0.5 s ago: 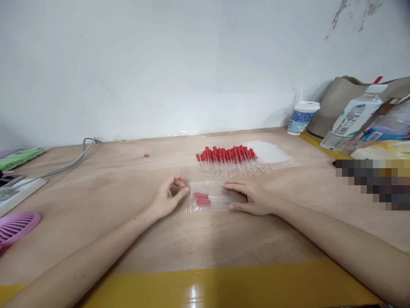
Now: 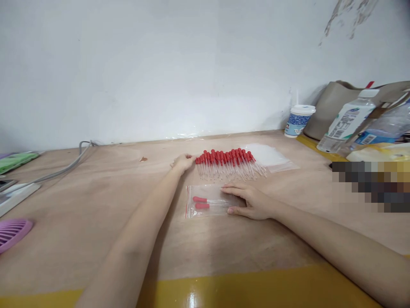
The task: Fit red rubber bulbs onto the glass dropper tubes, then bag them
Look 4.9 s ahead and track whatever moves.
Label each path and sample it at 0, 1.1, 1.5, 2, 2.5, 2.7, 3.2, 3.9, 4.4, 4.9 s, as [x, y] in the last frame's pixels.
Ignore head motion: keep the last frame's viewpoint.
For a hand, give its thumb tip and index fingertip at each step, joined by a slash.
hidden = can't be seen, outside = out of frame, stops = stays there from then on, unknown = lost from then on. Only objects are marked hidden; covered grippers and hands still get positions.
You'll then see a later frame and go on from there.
glass dropper with red bulb: hidden [176, 186] [200, 194] [210, 196] [210, 196] [210, 196] [210, 196] hidden hidden hidden
glass dropper with red bulb: hidden [178, 179] [178, 179] [172, 189] [165, 188] [168, 191] [192, 193] [202, 197] hidden hidden

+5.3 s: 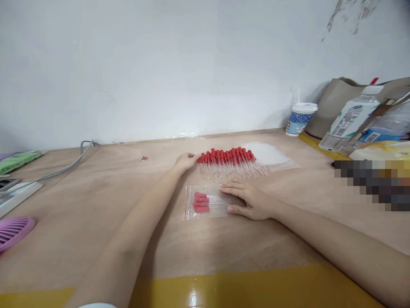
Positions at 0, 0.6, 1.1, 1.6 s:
glass droppers with red bulbs: [201, 164] [167, 176] [177, 183] [191, 191]
left hand: [200, 157]/[196, 160] [160, 166]/[157, 166] [172, 180]/[167, 180] [186, 192]/[180, 190]

